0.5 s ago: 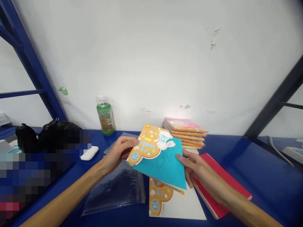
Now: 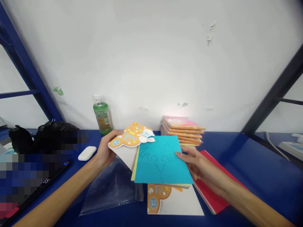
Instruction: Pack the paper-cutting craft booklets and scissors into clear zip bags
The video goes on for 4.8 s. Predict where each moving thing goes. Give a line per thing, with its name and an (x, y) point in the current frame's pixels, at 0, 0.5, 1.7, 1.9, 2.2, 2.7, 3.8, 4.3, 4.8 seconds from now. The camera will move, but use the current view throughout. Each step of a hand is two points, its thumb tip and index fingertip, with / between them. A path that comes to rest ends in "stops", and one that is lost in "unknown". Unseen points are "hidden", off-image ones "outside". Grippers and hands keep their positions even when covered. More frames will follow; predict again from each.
stack of craft paper with turquoise top sheet: (162, 161) (163, 171) (166, 173) stops
left hand: (124, 132)/(128, 134) (122, 131)/(121, 131) (129, 153)/(127, 150) stops
right hand: (174, 152)/(169, 154) (172, 158)/(171, 163) (176, 152)/(186, 170) (175, 153)/(186, 170) (175, 154)/(187, 171) (175, 155)/(188, 172) (175, 155)/(185, 173) stops

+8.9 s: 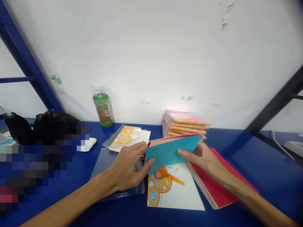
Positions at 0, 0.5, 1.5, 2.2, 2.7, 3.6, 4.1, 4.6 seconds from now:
stack of craft paper with turquoise top sheet: (171, 151) (172, 153) (170, 152) (170, 152) (174, 146) (175, 150) (181, 153) (190, 145)
orange bunny cover card: (128, 138) (128, 138) (128, 138) (133, 132) (144, 132) (163, 152) (167, 152) (176, 142)
small clear zip bag: (119, 138) (119, 138) (119, 138) (119, 138) (119, 138) (119, 138) (119, 138) (129, 138)
left hand: (153, 160)/(149, 162) (158, 157)/(160, 148) (146, 142)/(151, 136) (135, 132)/(125, 121) (147, 146)/(130, 116) (161, 155)/(157, 138) (153, 151)/(163, 144) (137, 144)/(136, 141)
right hand: (178, 149)/(176, 145) (173, 154)/(169, 143) (177, 152)/(168, 150) (176, 147)/(170, 148) (181, 144)/(174, 144) (181, 153)/(176, 139) (182, 148)/(178, 141) (189, 137)/(186, 133)

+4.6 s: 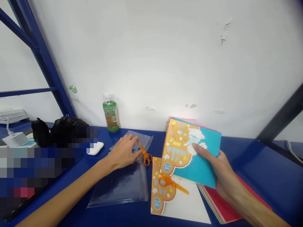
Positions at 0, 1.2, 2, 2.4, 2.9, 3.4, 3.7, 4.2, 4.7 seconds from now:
stack of craft paper with turquoise top sheet: (193, 153) (187, 162) (185, 165) (184, 165) (184, 165) (184, 163) (184, 165) (183, 167) (181, 161)
orange bunny cover card: (178, 148) (172, 159) (170, 163) (169, 163) (169, 163) (170, 160) (169, 161) (168, 165) (168, 157)
small clear zip bag: (134, 143) (133, 139) (128, 138) (136, 138) (139, 140) (138, 141) (140, 137) (141, 122) (146, 118)
left hand: (141, 150)/(140, 146) (132, 146)/(145, 141) (143, 149)/(142, 147) (140, 137)/(144, 145) (143, 148)/(145, 147) (143, 153)/(145, 146) (141, 148)/(145, 137) (139, 144)/(150, 136) (142, 155)/(158, 149)
right hand: (192, 144)/(190, 140) (186, 150)/(182, 148) (184, 151)/(179, 149) (183, 152)/(179, 149) (183, 151)/(179, 150) (184, 152)/(180, 148) (183, 152)/(178, 150) (180, 154)/(176, 151) (183, 152)/(179, 142)

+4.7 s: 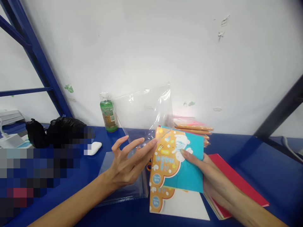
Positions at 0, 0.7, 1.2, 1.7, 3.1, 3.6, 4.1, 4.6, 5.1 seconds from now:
stack of craft paper with turquoise top sheet: (180, 159) (179, 155) (179, 159) (179, 164) (181, 165) (183, 157) (186, 156) (189, 156) (186, 162)
orange bunny cover card: (167, 155) (167, 152) (165, 157) (165, 163) (166, 164) (169, 154) (173, 150) (175, 149) (171, 156)
small clear zip bag: (143, 117) (137, 138) (126, 156) (126, 156) (126, 156) (126, 156) (126, 156) (141, 136) (141, 128)
left hand: (140, 154)/(156, 148) (145, 154)/(157, 153) (155, 159)/(159, 146) (162, 169)/(162, 155) (162, 175)/(162, 150) (149, 151)/(148, 132) (123, 143)/(112, 138) (132, 121)/(130, 113) (122, 116)/(122, 108)
right hand: (181, 150)/(177, 141) (183, 150)/(176, 140) (181, 153)/(174, 142) (180, 162)/(173, 144) (177, 161)/(176, 142) (184, 150)/(183, 134) (189, 145)/(185, 134) (188, 144)/(185, 138) (183, 147)/(180, 145)

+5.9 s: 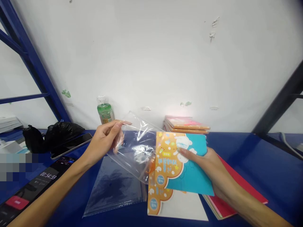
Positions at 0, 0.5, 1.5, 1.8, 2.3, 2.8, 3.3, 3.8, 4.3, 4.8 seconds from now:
stack of craft paper with turquoise top sheet: (184, 163) (182, 169) (185, 161) (184, 160) (185, 158) (185, 158) (180, 163) (173, 165) (163, 162) (163, 168)
orange bunny cover card: (169, 158) (168, 164) (171, 154) (171, 153) (171, 150) (171, 150) (168, 154) (159, 156) (150, 149) (149, 147)
small clear zip bag: (136, 146) (138, 152) (143, 132) (142, 132) (138, 135) (134, 140) (132, 147) (129, 152) (127, 142) (133, 135)
left hand: (123, 122)/(131, 124) (133, 135)/(138, 128) (127, 165)/(151, 135) (153, 170)/(155, 141) (161, 176)/(162, 150) (170, 181)/(175, 167) (165, 176)/(171, 166) (169, 182)/(163, 201) (159, 173)/(161, 185) (152, 170)/(159, 173)
right hand: (180, 147)/(177, 144) (179, 150)/(172, 146) (182, 144)/(178, 141) (182, 144)/(179, 140) (184, 143)/(183, 139) (185, 145)/(184, 139) (184, 148)/(177, 142) (197, 144)/(174, 140) (188, 144)/(166, 143) (181, 209)/(167, 160)

